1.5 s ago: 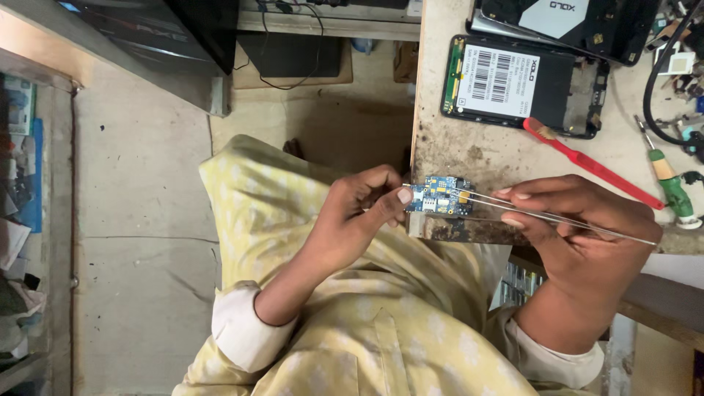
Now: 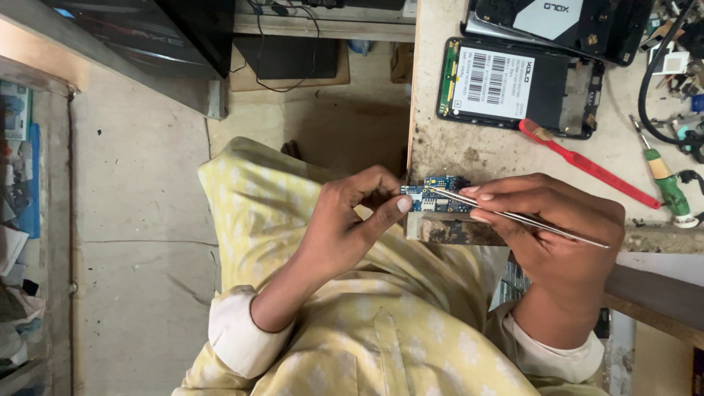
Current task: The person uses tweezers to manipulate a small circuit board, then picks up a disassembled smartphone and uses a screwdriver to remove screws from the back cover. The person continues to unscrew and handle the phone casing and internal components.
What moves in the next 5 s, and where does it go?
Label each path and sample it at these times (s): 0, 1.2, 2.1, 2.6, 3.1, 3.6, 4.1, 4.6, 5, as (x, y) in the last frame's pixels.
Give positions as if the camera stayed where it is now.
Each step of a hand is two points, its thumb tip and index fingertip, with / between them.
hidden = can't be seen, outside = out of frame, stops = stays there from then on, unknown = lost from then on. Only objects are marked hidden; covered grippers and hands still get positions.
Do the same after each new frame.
small blue circuit board: (437, 195) (439, 192) (454, 196) (456, 194) (462, 206) (464, 210) (470, 217) (461, 221) (460, 223)
metal tweezers: (519, 218) (545, 206) (541, 189) (549, 189) (566, 209) (570, 212) (548, 178) (535, 170) (529, 175)
small square metal shield cover: hidden hidden (486, 190) (486, 192) (494, 210) (495, 210) (485, 192) (464, 195) (460, 197)
left hand: (406, 201)/(396, 204) (405, 199)/(395, 202) (416, 210)/(418, 172) (411, 208)/(417, 175) (415, 214)/(420, 182) (420, 219)/(426, 179) (450, 262)/(463, 203) (455, 278)/(445, 175) (461, 285)/(445, 171)
right hand: (476, 205)/(491, 193) (508, 191)/(520, 188) (503, 196)/(509, 198) (491, 206)/(515, 195) (499, 221)/(530, 218) (512, 229)/(542, 218) (505, 193)/(520, 184) (492, 189)/(513, 176) (496, 197)/(508, 176)

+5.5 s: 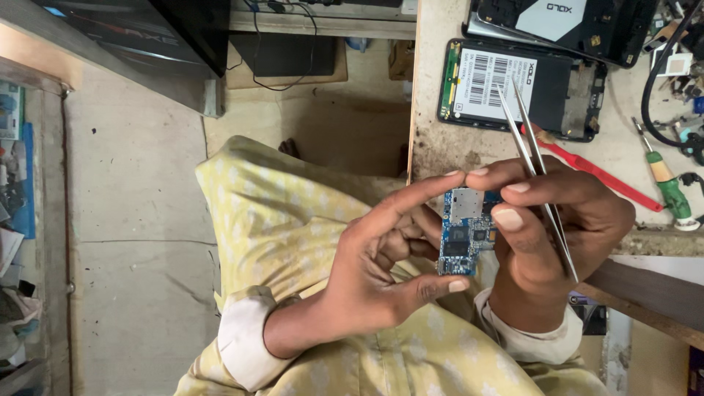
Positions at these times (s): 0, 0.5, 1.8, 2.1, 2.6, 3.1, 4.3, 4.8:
small square metal shield cover: (466, 205) (466, 200) (467, 198) (466, 197) (464, 195) stops
right hand: (505, 210)/(519, 189) (504, 203)/(514, 185) (506, 203)/(515, 184) (505, 204)/(515, 181) (504, 203)/(507, 182) (501, 199)/(506, 183) (495, 202)/(504, 180) (493, 201)/(508, 182)

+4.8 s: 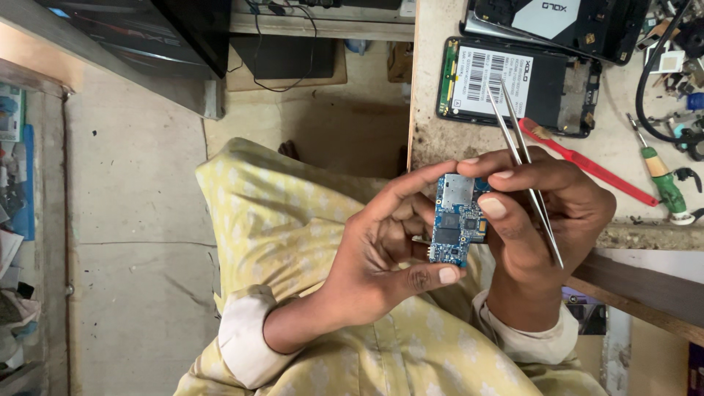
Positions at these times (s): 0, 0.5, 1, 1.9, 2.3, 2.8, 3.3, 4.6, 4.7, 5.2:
small blue circuit board: (454, 219) (454, 220) (453, 213) (444, 209) (434, 209) (440, 215) (439, 193) (442, 184) (440, 184) (425, 190)
metal tweezers: (527, 175) (532, 176) (537, 175) (542, 170) (521, 170) (517, 176) (543, 173) (578, 237) (581, 246) (557, 244)
small square metal shield cover: (458, 190) (458, 191) (461, 187) (470, 187) (458, 192) (456, 196) (469, 184) (455, 189) (453, 190) (434, 190)
left hand: (456, 275)/(448, 165) (452, 281)/(447, 164) (443, 268)/(439, 170) (414, 246)/(424, 188) (402, 234)/(417, 185) (415, 244)/(422, 194) (390, 199)/(423, 163) (422, 170)/(452, 153) (419, 170)/(442, 159) (426, 162)/(421, 166)
right hand: (490, 198)/(505, 179) (503, 200)/(504, 185) (500, 201)/(511, 189) (494, 195)/(512, 177) (479, 191)/(490, 172) (469, 192)/(484, 175) (479, 188)/(509, 177) (566, 220)/(560, 202) (566, 227)/(569, 201) (509, 225)/(533, 205)

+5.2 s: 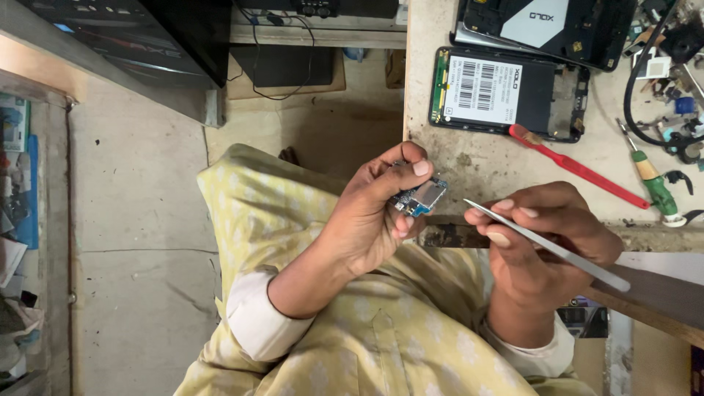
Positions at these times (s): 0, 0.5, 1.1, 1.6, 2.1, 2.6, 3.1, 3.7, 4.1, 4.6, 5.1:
small blue circuit board: (419, 192) (403, 200) (403, 201) (404, 195) (407, 193) (411, 192) (419, 194) (478, 188) stops
metal tweezers: (547, 244) (550, 231) (541, 217) (540, 226) (534, 257) (548, 244) (544, 249) (612, 260) (609, 251) (605, 260) (635, 280)
small square metal shield cover: (428, 192) (412, 200) (413, 199) (414, 194) (416, 191) (423, 190) (427, 194) (492, 189) stops
left hand: (420, 165)/(416, 169) (419, 179)/(406, 176) (418, 177)/(404, 171) (418, 174)/(406, 165) (421, 175)/(409, 162) (422, 169)/(412, 158) (430, 166)/(414, 162) (500, 168)/(477, 167) (497, 166)/(475, 169) (498, 168)/(476, 167) (498, 160)/(474, 156)
right hand: (501, 226)/(523, 207) (484, 213)/(511, 205) (477, 196)/(504, 190) (471, 199)/(500, 205) (468, 218)/(502, 214) (491, 220)/(528, 213) (482, 225)/(521, 217) (550, 224)/(600, 223) (542, 216)/(589, 216) (538, 224)/(590, 222) (583, 235)/(628, 242)

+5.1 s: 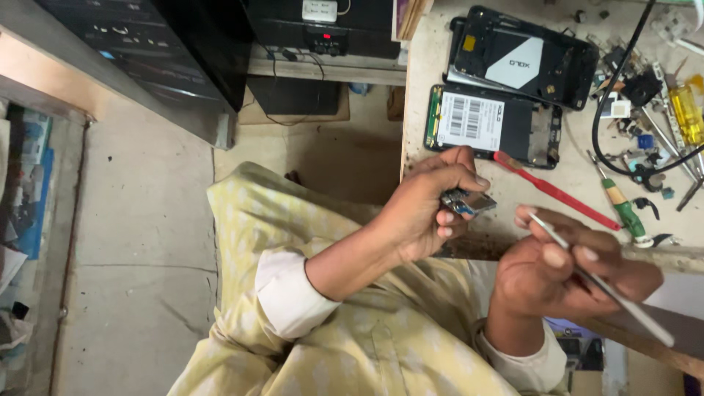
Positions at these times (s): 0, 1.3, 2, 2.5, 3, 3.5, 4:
small blue circuit board: (466, 201) (458, 199) (460, 204) (461, 203) (457, 202) (451, 213) (460, 211)
metal tweezers: (601, 282) (505, 287) (514, 280) (541, 262) hidden hidden hidden
small square metal shield cover: (479, 201) hidden hidden (488, 209) (498, 200) (508, 191) (519, 181)
left hand: (482, 178)/(462, 174) (480, 181)/(463, 184) (475, 187)/(458, 188) (478, 189)/(462, 186) (482, 182)/(463, 186) (455, 178)/(449, 192) (451, 169)/(456, 192)
right hand: (555, 242)/(594, 250) (484, 236)/(491, 223) (484, 229)/(494, 230) (499, 217)/(512, 212) (514, 213)/(509, 201) (538, 194)/(542, 181) (524, 313)/(529, 330)

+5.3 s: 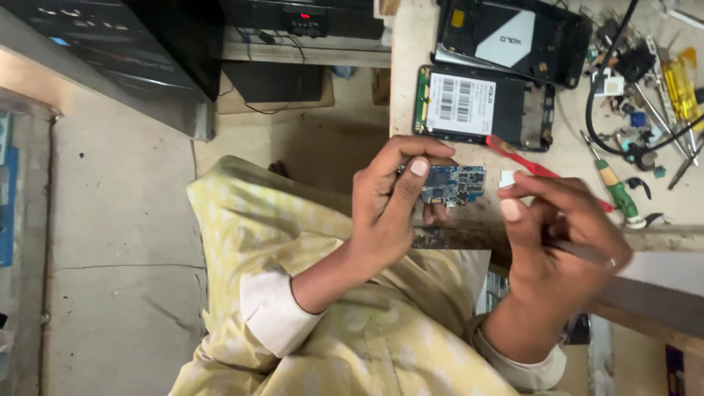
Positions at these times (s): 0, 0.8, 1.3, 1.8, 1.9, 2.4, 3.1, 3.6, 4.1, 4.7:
small blue circuit board: (448, 184) (458, 172) (460, 175) (462, 177) (461, 176) (456, 175) (452, 175) (458, 174) (460, 170) (467, 165)
metal tweezers: (576, 250) (574, 223) (579, 222) (578, 224) (579, 225) (578, 225) (576, 216) (569, 201) (569, 204) (579, 194)
left hand: (419, 158)/(444, 152) (437, 173)/(443, 140) (438, 176)/(448, 143) (441, 179)/(449, 144) (441, 178)/(449, 144) (436, 172)/(439, 123) (439, 176)/(434, 121) (445, 176)/(451, 131) (446, 179)/(450, 128) (445, 176)/(451, 124)
right hand: (509, 197)/(528, 179) (498, 191)/(517, 177) (499, 196)/(526, 161) (501, 199)/(526, 167) (500, 196)/(526, 167) (496, 199)/(523, 168) (490, 204)/(506, 160) (501, 195)/(505, 162) (489, 201)/(503, 157) (496, 194)/(509, 153)

